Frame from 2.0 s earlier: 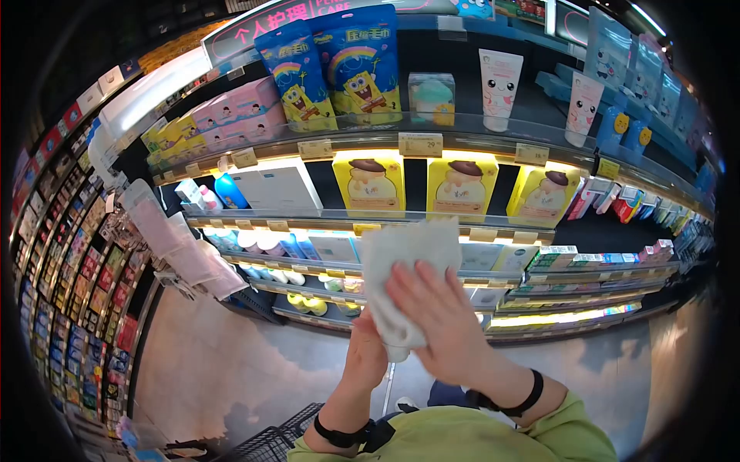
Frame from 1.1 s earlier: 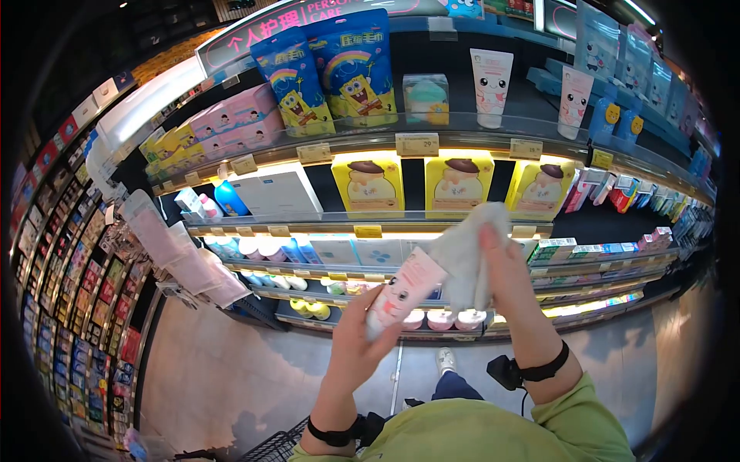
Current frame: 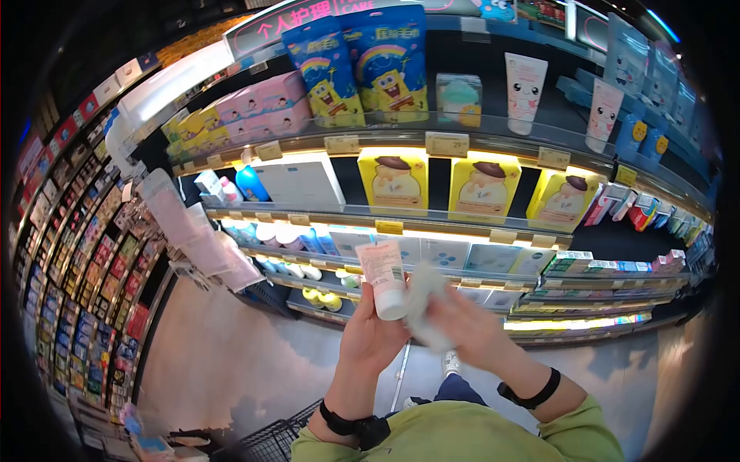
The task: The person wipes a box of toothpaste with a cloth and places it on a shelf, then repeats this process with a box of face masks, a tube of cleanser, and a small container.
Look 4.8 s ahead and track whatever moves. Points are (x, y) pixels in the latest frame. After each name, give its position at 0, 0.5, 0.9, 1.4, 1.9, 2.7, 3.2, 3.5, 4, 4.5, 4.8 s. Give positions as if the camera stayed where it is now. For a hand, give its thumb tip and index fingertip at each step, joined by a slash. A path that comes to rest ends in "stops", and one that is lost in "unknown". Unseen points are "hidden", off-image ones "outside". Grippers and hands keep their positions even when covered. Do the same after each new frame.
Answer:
white cleaning cloth: (427, 306) (426, 277) (497, 267) (530, 276) (591, 251) (609, 224) (609, 213) (619, 181) (604, 145) (594, 158) (592, 165)
pink cartoon-face tube: (384, 278) (413, 346) (427, 308) (476, 272) (552, 219) (578, 194) (581, 182) (604, 142) (588, 98) (576, 95) (573, 94)
left hand: (364, 283)/(403, 272) (404, 310)/(432, 296) (391, 316)/(441, 310) (441, 278)/(486, 280) (525, 221)/(550, 231) (547, 201)/(576, 208) (569, 199)/(572, 194) (588, 175)/(578, 131) (578, 122)/(566, 91) (569, 124)/(560, 89) (569, 123)/(556, 90)
right hand: (451, 330)/(432, 313) (448, 331)/(420, 298) (514, 269)/(502, 264) (545, 266)/(537, 253) (599, 247)/(584, 240) (607, 227)/(599, 193) (606, 214)/(599, 181) (611, 179)/(610, 148) (597, 113)/(597, 98) (588, 105)/(584, 113) (583, 113)/(581, 120)

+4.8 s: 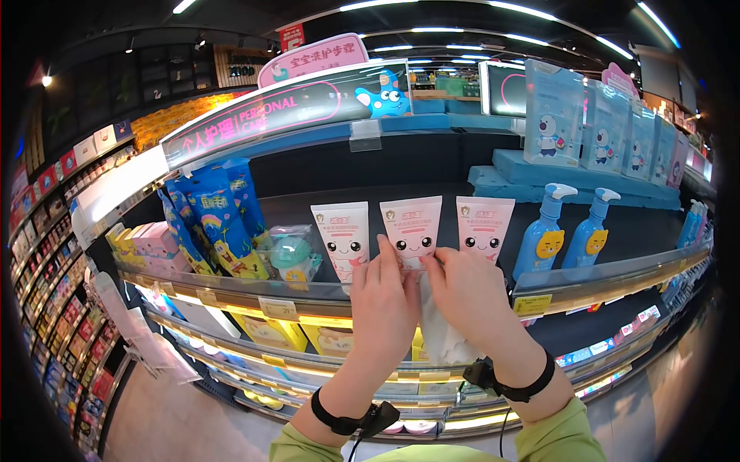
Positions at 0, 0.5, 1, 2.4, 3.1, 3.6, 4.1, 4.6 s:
white cleaning cloth: (442, 329) (463, 358) (435, 398) (390, 413) (386, 372) (400, 369) (482, 344) (490, 347)
pale pink cartoon-face tube: (343, 243) (343, 243) (321, 292) (345, 332) (335, 242) stops
pink cartoon-face tube: (483, 233) (483, 233) (483, 233) (483, 233) (483, 233) (483, 233) (483, 233) (509, 257)
left hand: (411, 275)/(385, 238) (366, 268)/(315, 241) (316, 328)/(324, 269) (305, 350)/(363, 314) (364, 259)/(307, 224) (364, 269)/(312, 234) (464, 324)/(447, 273) (488, 282)/(458, 241)
right hand: (430, 260)/(436, 263) (459, 311)/(462, 289) (437, 382)/(433, 338) (385, 399)/(374, 359) (369, 343)/(375, 281) (384, 340)/(389, 287) (493, 303)/(518, 260) (496, 313)/(524, 255)

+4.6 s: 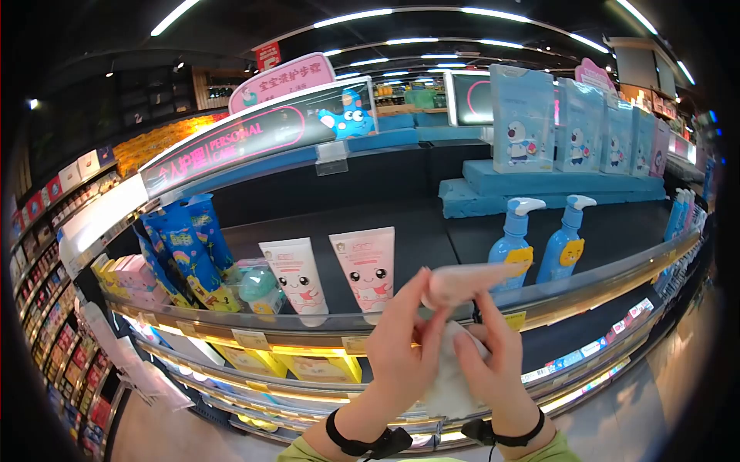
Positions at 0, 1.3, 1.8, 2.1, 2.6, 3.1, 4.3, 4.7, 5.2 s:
white cleaning cloth: (451, 375) (232, 440) outside outside (201, 454) (237, 448) outside outside outside
pink cartoon-face tube: (468, 282) outside outside outside outside outside (198, 444) (207, 442) (309, 444)
left hand: (444, 310)/(410, 270) outside/(245, 450) outside outside outside/(227, 460) (189, 459)/outside (177, 454)/(202, 447) (201, 452)/(222, 442) outside/(264, 426)
right hand: (457, 340)/(484, 279) outside/(225, 426) outside outside/(288, 461) outside/(189, 461) (245, 456)/(248, 438) outside outside outside/(312, 457)

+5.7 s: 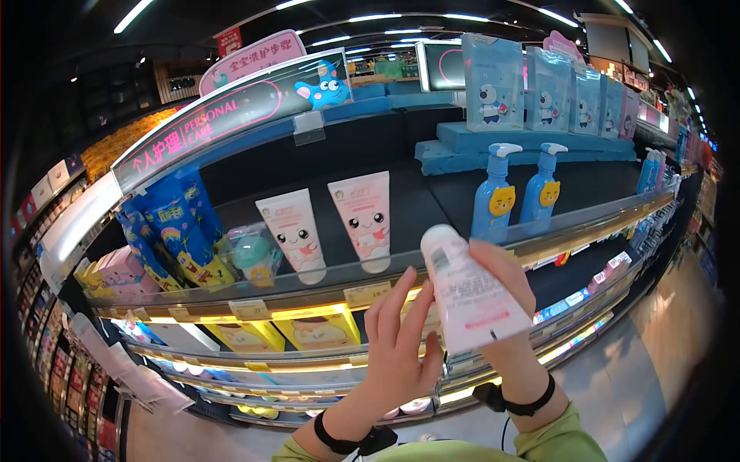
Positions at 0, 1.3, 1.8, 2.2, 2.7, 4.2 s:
white cleaning cloth: hidden (460, 284) (472, 357) (481, 376) (405, 392) (190, 451)
pink cartoon-face tube: (468, 291) (435, 204) stops
clear box with teal-lidded container: (253, 254) (253, 254) (251, 254) (249, 249) (233, 336) (221, 447)
left hand: (433, 335)/(422, 285) (449, 278)/(412, 229) (267, 268)/(206, 264) (264, 258)/(207, 253) (251, 362)/(180, 355) outside/(191, 448)
right hand: (464, 293)/(474, 253) (452, 229)/(459, 203) (484, 332)/(472, 308) (497, 363)/(482, 346) (423, 376)/(416, 354) outside/(197, 454)

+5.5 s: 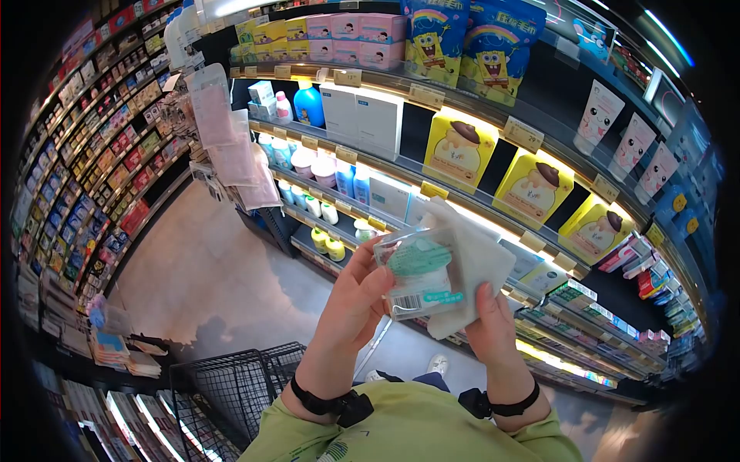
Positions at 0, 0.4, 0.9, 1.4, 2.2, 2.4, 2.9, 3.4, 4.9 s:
white cleaning cloth: (472, 266) (477, 267) (480, 269) (480, 270) (491, 244) (413, 256) (482, 277) (462, 259) (586, 198)
clear box with teal-lidded container: (419, 274) (421, 275) (426, 278) (418, 272) (400, 260) (390, 257) (363, 250) (386, 273) (531, 139)
left hand: (386, 267)/(389, 238) (385, 270)/(395, 238) (394, 277)/(394, 239) (394, 263)/(397, 238) (366, 246)/(421, 254) (373, 247)/(422, 247) (319, 248)/(386, 238) (346, 268)/(404, 245) (546, 150)/(513, 108)
right hand: (483, 284)/(457, 265) (483, 289)/(465, 264) (485, 293)/(466, 267) (486, 289)/(469, 266) (495, 270)/(490, 246) (427, 309)/(406, 276) (498, 285)/(491, 271) (484, 306)/(474, 269) (583, 177)/(585, 151)

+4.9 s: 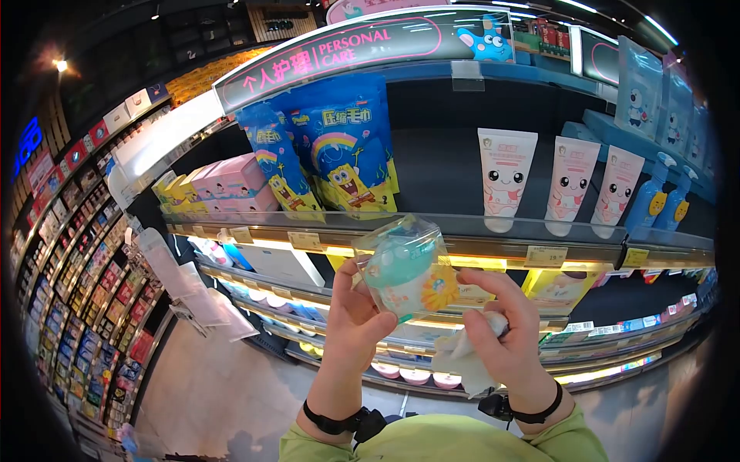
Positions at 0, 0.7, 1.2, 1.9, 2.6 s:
white cleaning cloth: (472, 350) (448, 281) (446, 270) (423, 292) (329, 396)
clear box with teal-lidded container: (406, 270) (430, 201) (442, 183) (444, 192) (444, 192)
left hand: (397, 315)/(363, 253) (399, 242)/(377, 216) (409, 210)/(401, 187) (390, 244)/(378, 215) (281, 452)/(275, 450)
right hand: (468, 319)/(470, 276) (451, 250)/(466, 212) (449, 222)/(469, 191) (427, 285)/(440, 245) (319, 388)/(309, 382)

